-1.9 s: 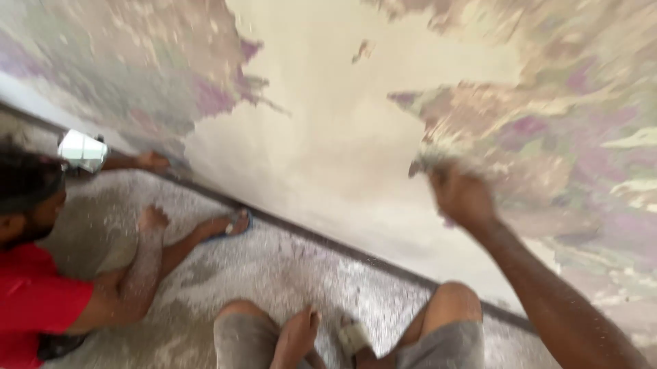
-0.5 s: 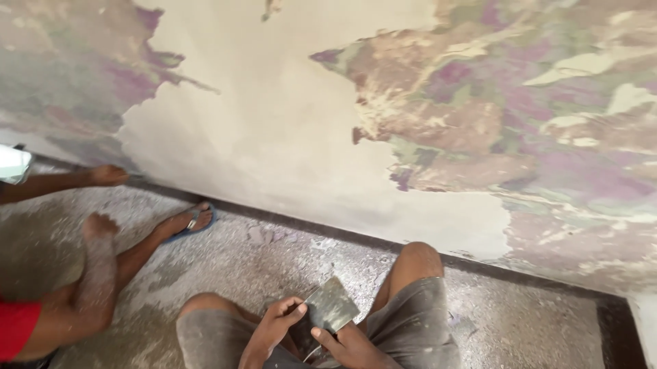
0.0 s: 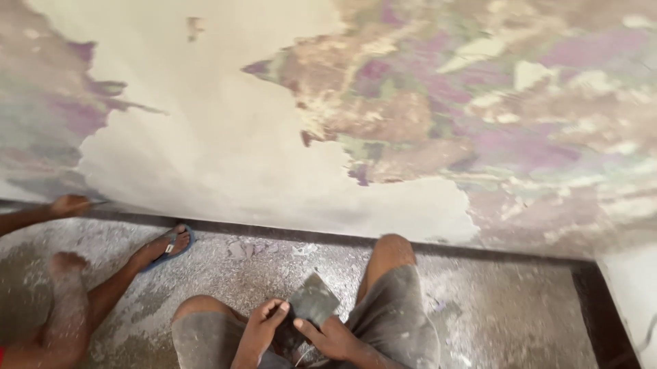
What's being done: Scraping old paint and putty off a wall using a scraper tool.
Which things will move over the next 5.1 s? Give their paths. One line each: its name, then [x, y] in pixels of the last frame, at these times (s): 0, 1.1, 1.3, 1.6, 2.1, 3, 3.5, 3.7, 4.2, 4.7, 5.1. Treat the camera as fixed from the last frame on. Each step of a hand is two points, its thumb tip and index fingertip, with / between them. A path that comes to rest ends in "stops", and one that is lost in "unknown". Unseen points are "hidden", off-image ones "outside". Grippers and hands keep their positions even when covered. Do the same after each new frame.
flat metal scraper blade: [313, 301] [354, 292] [347, 287] [342, 275] [326, 206] [323, 166] [328, 204] [320, 207] [323, 171] [332, 157] [324, 183]
left hand: [286, 304]/[289, 311] [334, 276]/[335, 284] [322, 278]/[326, 285] [287, 274]/[283, 257] [237, 275]/[236, 274] [266, 267]/[263, 269] [264, 271]/[261, 274] [261, 268]/[259, 268] stops
right hand: [298, 320]/[297, 312] [342, 307]/[346, 301] [336, 301]/[338, 291] [343, 285]/[332, 278] [328, 202]/[323, 194] [334, 175]/[327, 164] [328, 198]/[316, 189] [326, 194]/[311, 182] [323, 173]/[306, 154] [333, 168]/[332, 158] [312, 179]/[310, 169]

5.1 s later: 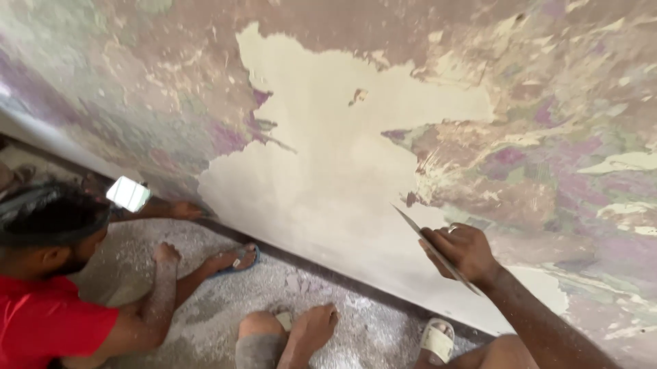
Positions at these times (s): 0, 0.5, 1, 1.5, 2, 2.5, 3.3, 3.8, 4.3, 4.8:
flat metal scraper blade: [435, 249] [441, 232] [433, 220] [456, 229] [462, 226] [420, 220] [401, 310] [427, 338] [405, 345] [450, 263]
left hand: [335, 311]/[331, 311] [335, 314]/[330, 314] [336, 315]/[333, 316] [336, 314]/[332, 315] [338, 315]/[333, 316] [336, 314]/[332, 316] [361, 320]/[348, 299] [448, 355]/[427, 307] [397, 315]/[393, 311] [343, 324]/[337, 326]
right hand: [424, 242]/[423, 231] [435, 234]/[438, 234] [430, 228]/[435, 229] [436, 229]/[441, 233] [436, 231]/[432, 224] [416, 233]/[416, 230] [397, 326]/[403, 329] [414, 359]/[417, 347] [406, 318]/[403, 318] [440, 267]/[440, 256]

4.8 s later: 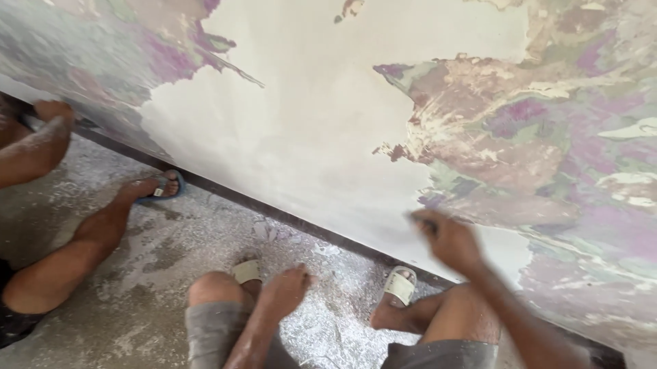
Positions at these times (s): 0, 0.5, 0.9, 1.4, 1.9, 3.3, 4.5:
flat metal scraper blade: [429, 221] [456, 190] [462, 185] [461, 177] [483, 175] [443, 167] [445, 173]
left hand: [313, 278]/[306, 278] [310, 279]/[302, 276] [295, 275]/[289, 275] [299, 281]/[292, 277] [305, 278]/[298, 274] [326, 271]/[321, 262] [325, 270]/[318, 266]
right hand: [419, 226]/[419, 214] [442, 200]/[438, 188] [454, 200]/[450, 191] [455, 190]/[454, 183] [469, 180]/[463, 171] [427, 174]/[426, 171] [430, 178]/[430, 171]

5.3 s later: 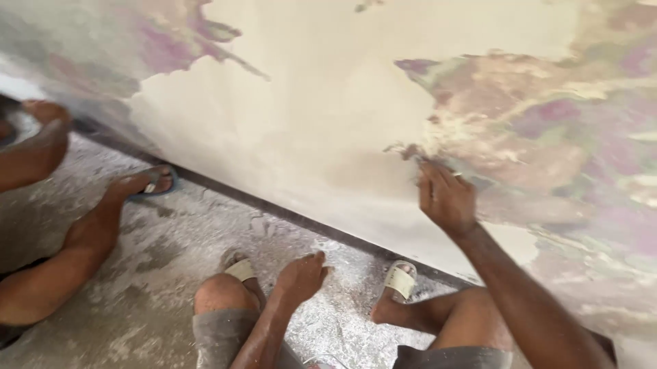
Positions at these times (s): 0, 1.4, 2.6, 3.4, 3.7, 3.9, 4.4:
flat metal scraper blade: [441, 169] [451, 168] [441, 165] [421, 157] [415, 158] [427, 171] [445, 178]
right hand: [424, 173]/[420, 167] [437, 174]/[434, 167] [416, 171]/[407, 163] [397, 162]/[389, 155] [394, 161]/[395, 157] [405, 178]/[403, 170] [426, 184]/[424, 175]

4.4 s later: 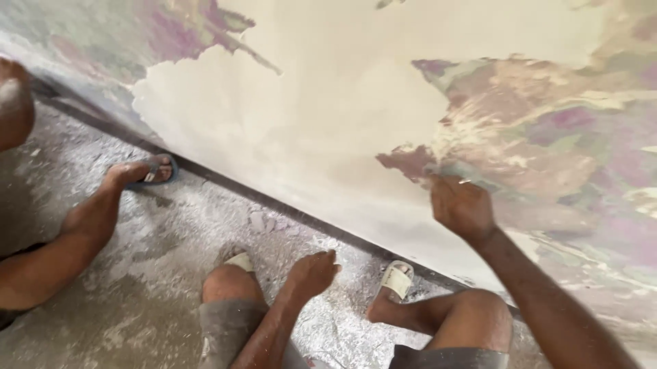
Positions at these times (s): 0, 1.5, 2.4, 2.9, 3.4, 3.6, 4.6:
flat metal scraper blade: [455, 176] [424, 180] [416, 165] [419, 166] [419, 162] [351, 159] [386, 177]
left hand: [338, 263]/[331, 257] [328, 256]/[320, 255] [338, 252]/[330, 248] [337, 253]/[329, 249] [328, 250]/[321, 241] [334, 248]/[326, 246] [338, 253]/[330, 247]
right hand: [435, 182]/[433, 173] [414, 186]/[403, 177] [404, 172]/[403, 166] [406, 166]/[403, 162] [395, 165]/[389, 158] [352, 166]/[350, 161] [381, 184]/[375, 177]

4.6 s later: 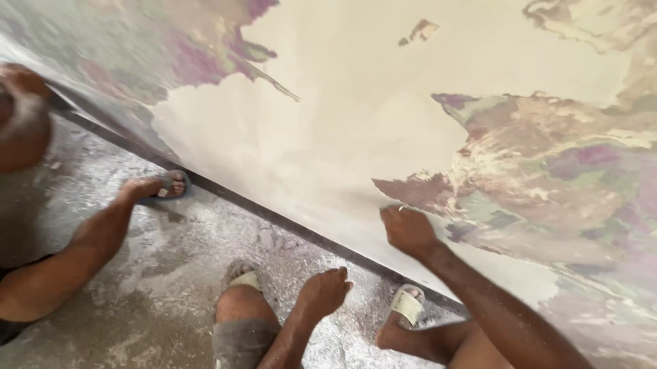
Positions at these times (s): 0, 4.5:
left hand: [350, 284]/[342, 277] [373, 189]/[355, 170]

